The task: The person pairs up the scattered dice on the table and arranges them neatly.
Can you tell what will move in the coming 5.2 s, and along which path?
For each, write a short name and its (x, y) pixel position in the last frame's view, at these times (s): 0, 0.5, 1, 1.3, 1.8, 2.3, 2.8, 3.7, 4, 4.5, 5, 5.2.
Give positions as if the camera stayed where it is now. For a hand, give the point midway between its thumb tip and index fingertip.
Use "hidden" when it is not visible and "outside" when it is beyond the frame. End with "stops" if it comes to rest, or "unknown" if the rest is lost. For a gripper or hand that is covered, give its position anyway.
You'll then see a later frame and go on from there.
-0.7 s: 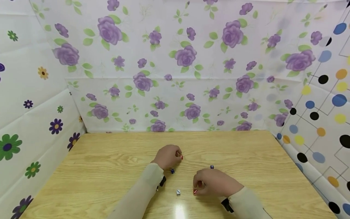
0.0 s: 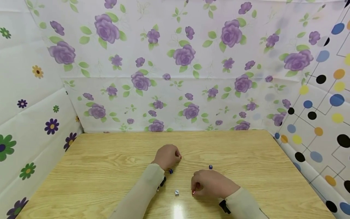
red die: (179, 156) (179, 157) (180, 157) (180, 158) (180, 158) (182, 158) (177, 155) (175, 158) (173, 156) (174, 158) (175, 164) (176, 167)
red die: (194, 192) (194, 192) (193, 193) (193, 193) (193, 192) (191, 182) (197, 172) (201, 168) (203, 165) (205, 164) (205, 168) (204, 172)
left hand: (177, 158) (177, 158) (177, 158) (177, 158) (177, 159) (179, 158) (177, 156) (174, 160) (172, 159) (172, 160) (173, 166) (174, 168)
right hand: (191, 191) (191, 191) (191, 191) (191, 191) (192, 190) (188, 182) (194, 173) (199, 168) (201, 166) (203, 166) (202, 170) (202, 172)

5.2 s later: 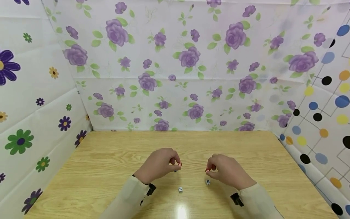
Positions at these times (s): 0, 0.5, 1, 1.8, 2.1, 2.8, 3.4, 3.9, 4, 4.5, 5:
red die: (180, 164) (180, 171) (185, 186) (189, 196) stops
red die: (207, 170) (204, 178) (202, 184) (199, 196) (199, 197) (198, 197) (194, 198) stops
left hand: (178, 166) (178, 172) (183, 186) (185, 197) (185, 197) (185, 196) (187, 197) (186, 194) (185, 189) (176, 173) (179, 188)
right hand: (205, 171) (202, 178) (199, 184) (198, 195) (197, 195) (197, 196) (192, 196) (194, 195) (196, 191) (203, 173) (204, 179)

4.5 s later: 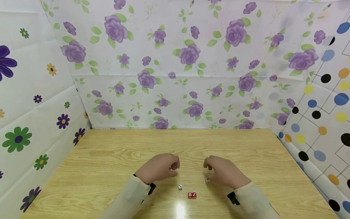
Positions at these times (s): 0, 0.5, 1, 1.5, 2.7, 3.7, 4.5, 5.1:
white die: (180, 187) (181, 186) (181, 185) (180, 179) (180, 171) (181, 171) (185, 174) (185, 175)
white die: (207, 179) (207, 179) (207, 179) (207, 176) (207, 172) (205, 172) (202, 173) (199, 173)
left hand: (176, 170) (179, 186) (179, 184) (178, 179) (179, 170) (179, 171) (183, 173) (183, 174)
right hand: (203, 170) (204, 177) (204, 178) (204, 175) (204, 172) (203, 171) (200, 172) (197, 172)

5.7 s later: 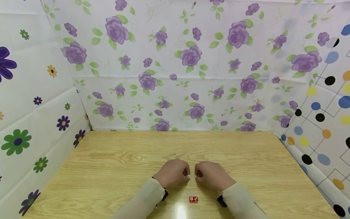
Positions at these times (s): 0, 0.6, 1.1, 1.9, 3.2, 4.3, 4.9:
left hand: (186, 176) (185, 176) (186, 176) (187, 176) (174, 162) (174, 170) (174, 170)
right hand: (194, 175) (194, 175) (194, 176) (193, 176) (208, 155) (211, 165) (211, 166)

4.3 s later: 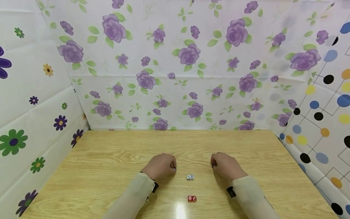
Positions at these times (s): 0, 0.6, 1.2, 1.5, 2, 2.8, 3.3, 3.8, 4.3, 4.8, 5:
blue die: (174, 168) (175, 169) (174, 167) (175, 165) (175, 161) (174, 161) (173, 162) (174, 162) (177, 163) (183, 164) (185, 164)
blue die: (213, 166) (212, 166) (211, 166) (210, 164) (209, 165) (209, 163) (208, 163) (206, 164) (204, 163) (195, 164) (194, 164)
left hand: (173, 169) (172, 169) (172, 166) (173, 165) (173, 162) (172, 162) (172, 163) (173, 162) (175, 163) (180, 163) (182, 163)
right hand: (210, 164) (210, 165) (208, 164) (208, 164) (206, 163) (206, 163) (206, 163) (204, 164) (201, 163) (195, 164) (192, 163)

